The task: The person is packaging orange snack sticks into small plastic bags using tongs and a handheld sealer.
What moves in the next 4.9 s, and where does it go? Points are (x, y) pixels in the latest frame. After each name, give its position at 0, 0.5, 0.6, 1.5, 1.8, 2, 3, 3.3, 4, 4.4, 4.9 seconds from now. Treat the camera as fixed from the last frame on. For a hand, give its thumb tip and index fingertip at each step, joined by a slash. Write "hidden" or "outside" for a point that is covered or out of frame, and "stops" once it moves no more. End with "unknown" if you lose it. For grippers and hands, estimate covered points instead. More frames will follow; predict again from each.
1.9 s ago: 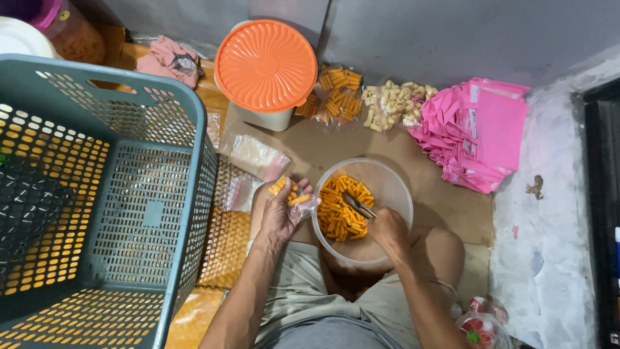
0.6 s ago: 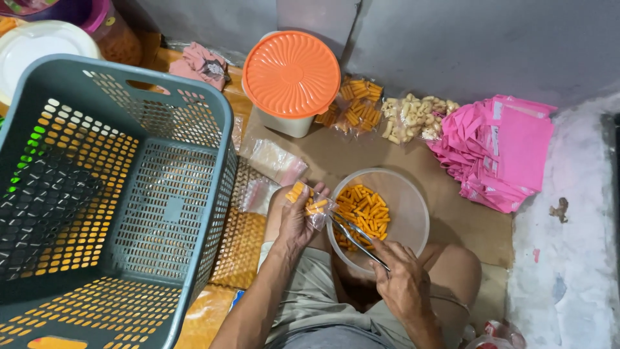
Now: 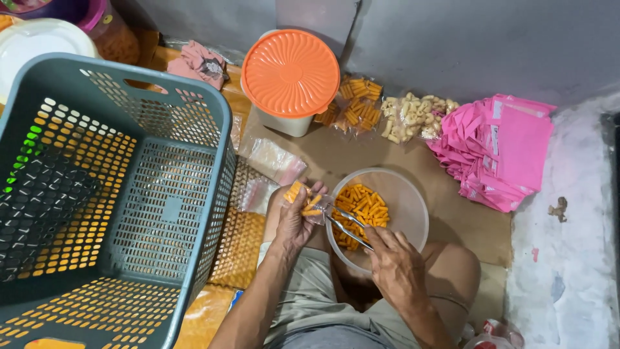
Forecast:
metal tongs: (351, 228) (352, 227) (354, 225) (351, 225) (349, 231) (349, 225) (349, 219) (381, 220) (363, 208) (371, 213) (354, 222)
orange snack stick: (312, 212) (312, 212) (312, 212) (312, 212) (312, 210) (313, 210) (317, 212) (318, 205) stops
left hand: (305, 190)/(306, 181) (315, 196)/(307, 180) (315, 196)/(308, 182) (301, 189)/(308, 181) (305, 188)/(312, 185) (311, 192)/(315, 190) (319, 199)/(312, 185) (315, 195)/(317, 186) stops
right hand: (371, 251)/(367, 228) (387, 249)/(370, 230) (390, 248)/(371, 225) (374, 247)/(369, 225) (386, 253)/(369, 233) (384, 239)/(367, 225) (382, 230)/(369, 218) (410, 245)/(399, 225) (376, 218)/(372, 211) (397, 231)/(386, 217) (390, 245)/(380, 226)

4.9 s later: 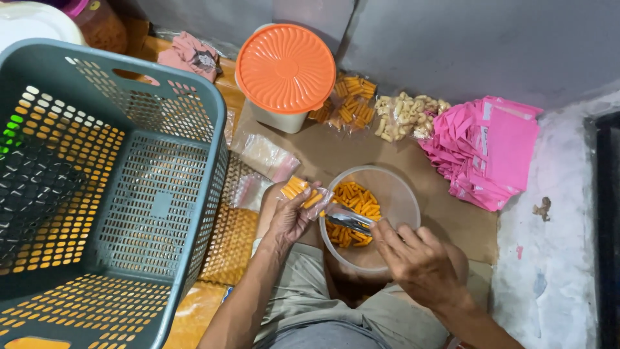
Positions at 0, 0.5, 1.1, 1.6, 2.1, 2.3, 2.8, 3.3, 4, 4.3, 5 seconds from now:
metal tongs: (351, 220) (346, 223) hidden hidden hidden hidden (396, 234) stops
small clear plastic snack bag: (304, 195) (302, 196) (317, 221) (334, 234) (344, 266) (348, 266) (347, 268) (347, 272) (342, 279) stops
left hand: (311, 191)/(314, 186) (307, 192)/(316, 185) (335, 220)/(326, 198) (345, 236)/(360, 216) (390, 261)/(391, 263) (389, 258)/(385, 254) (386, 259)/(376, 242) (385, 262)/(375, 242) (376, 260)/(364, 238) (365, 255)/(352, 235) (372, 268)/(365, 253)
right hand: (386, 243)/(376, 224) (383, 240)/(371, 222) (363, 256)/(383, 234) (380, 256)/(380, 249) (401, 266)/(400, 252) (410, 263)/(414, 253) (404, 262)/(413, 257) (398, 261)/(408, 258) (390, 260)/(400, 262) (390, 261)/(400, 263) (374, 266)/(384, 267)

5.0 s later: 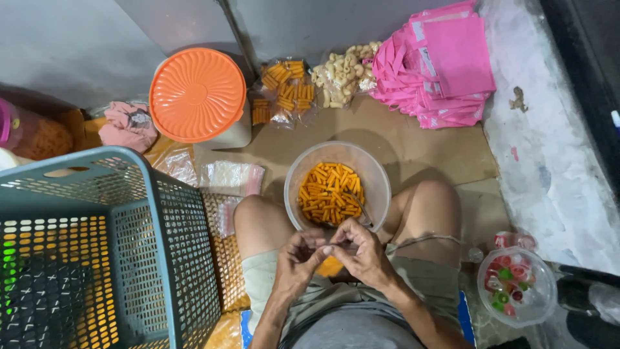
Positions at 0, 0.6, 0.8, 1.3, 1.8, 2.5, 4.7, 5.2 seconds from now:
metal tongs: (356, 202) (356, 202) (356, 202) (356, 202) (354, 200) (352, 199) (345, 219) (334, 245)
small clear plastic snack bag: (329, 262) (332, 270) (333, 270) (336, 257) (329, 210) (276, 76) stops
left hand: (328, 248)/(321, 236) (317, 242)/(315, 248) (315, 242)/(311, 251) (315, 237)/(300, 248) (266, 235)/(260, 235) (226, 234)/(229, 235) (232, 240)/(225, 237) (263, 239)/(260, 244)
right hand: (328, 247)/(337, 244) (340, 242)/(353, 236) (341, 242)/(357, 235) (342, 239)/(339, 233) (327, 211)/(321, 200) (352, 227)/(354, 214) (350, 241)/(350, 213) (344, 257)/(336, 260)

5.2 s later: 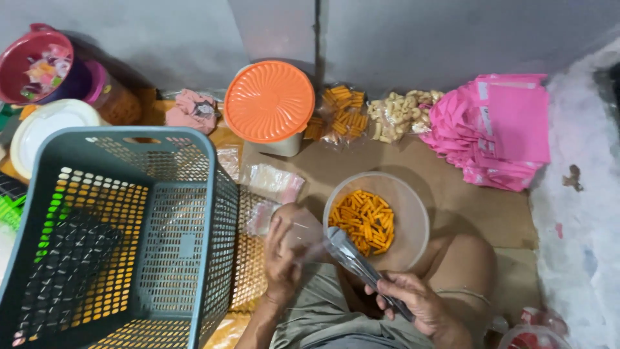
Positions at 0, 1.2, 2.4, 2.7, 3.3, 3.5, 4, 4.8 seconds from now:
metal tongs: (366, 271) (378, 280) (342, 276) (355, 265) (351, 282) (347, 276) (383, 239) (386, 246)
small clear plastic snack bag: (302, 242) (332, 245) (332, 259) (316, 249) (316, 244) (313, 247) (302, 239) (303, 234)
left hand: (305, 246)/(302, 251) (342, 236)/(343, 244) (348, 266)/(340, 237) (326, 241)/(333, 234) (305, 250)/(329, 223) (317, 242)/(326, 226) (298, 219)/(301, 216) (300, 216)/(300, 215)
right hand: (378, 286)/(368, 286) (391, 304)/(391, 282) (357, 294)/(352, 273) (367, 286)/(366, 262) (366, 282)/(346, 284) (361, 289)/(354, 288) (395, 256)/(401, 257) (408, 263)/(404, 255)

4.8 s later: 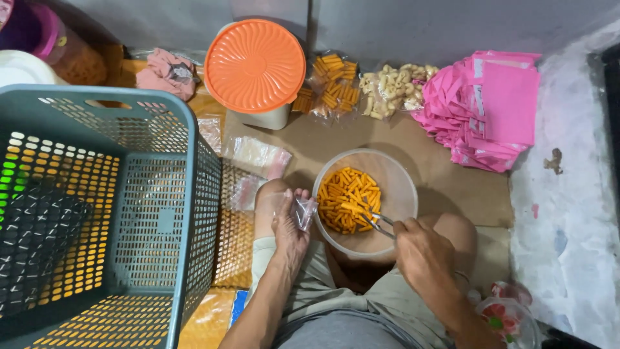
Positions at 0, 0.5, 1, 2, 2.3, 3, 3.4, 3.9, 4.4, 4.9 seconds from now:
metal tongs: (379, 223) (346, 229) (342, 235) (378, 213) (367, 212) (379, 222) (349, 223) (353, 225) (328, 217) (335, 221)
orange snack stick: (353, 207) (320, 215) (305, 210) (294, 195) (293, 191) (295, 191) (300, 194) (294, 195) (290, 196) hidden
orange snack stick: hidden hidden hidden hidden hidden (344, 203) (317, 211) (322, 213) (296, 202) hidden
left hand: (292, 191)/(291, 190) (289, 193)/(291, 192) (288, 195)/(289, 191) (299, 198)/(293, 187) (298, 196)/(292, 187) (299, 196)/(295, 187) (304, 201)/(298, 189) (303, 201)/(295, 188) (304, 203)/(295, 189) (306, 205)/(306, 193)
right hand: (401, 241)/(398, 233) (376, 256)/(368, 234) (359, 257)/(359, 234) (392, 231)/(395, 226) (379, 231)/(381, 233) (403, 244)/(397, 222) (384, 236)/(371, 222) (383, 246)/(371, 227) (352, 235)/(347, 217) (351, 239)/(351, 219)

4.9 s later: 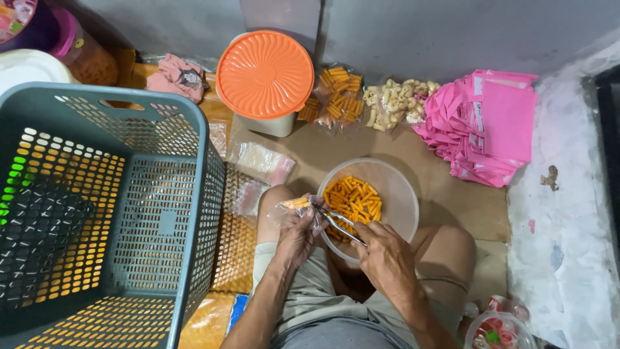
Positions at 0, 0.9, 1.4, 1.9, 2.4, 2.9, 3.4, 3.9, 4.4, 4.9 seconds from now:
metal tongs: (340, 226) (364, 208) (366, 211) (360, 216) (339, 220) (350, 230) (349, 237) (344, 238) (332, 237) (328, 238)
orange snack stick: hidden hidden hidden (334, 204) (305, 202) hidden hidden hidden hidden hidden
left hand: (312, 209)/(312, 198) (302, 195)/(299, 200) (306, 195)/(306, 200) (311, 199)/(310, 205) (314, 203)/(313, 200) (314, 205)/(313, 201) (306, 202)/(310, 199) (311, 210)/(312, 194) (285, 210)/(316, 196) (270, 207)/(301, 188)
right hand: (355, 245)/(356, 225) (378, 221)/(377, 216) (380, 226)/(377, 219) (389, 237)/(381, 219) (370, 243)/(360, 222) (364, 250)/(366, 228) (361, 255)/(365, 232) (353, 256)/(354, 235) (341, 256)/(347, 235) (337, 257)/(339, 232)

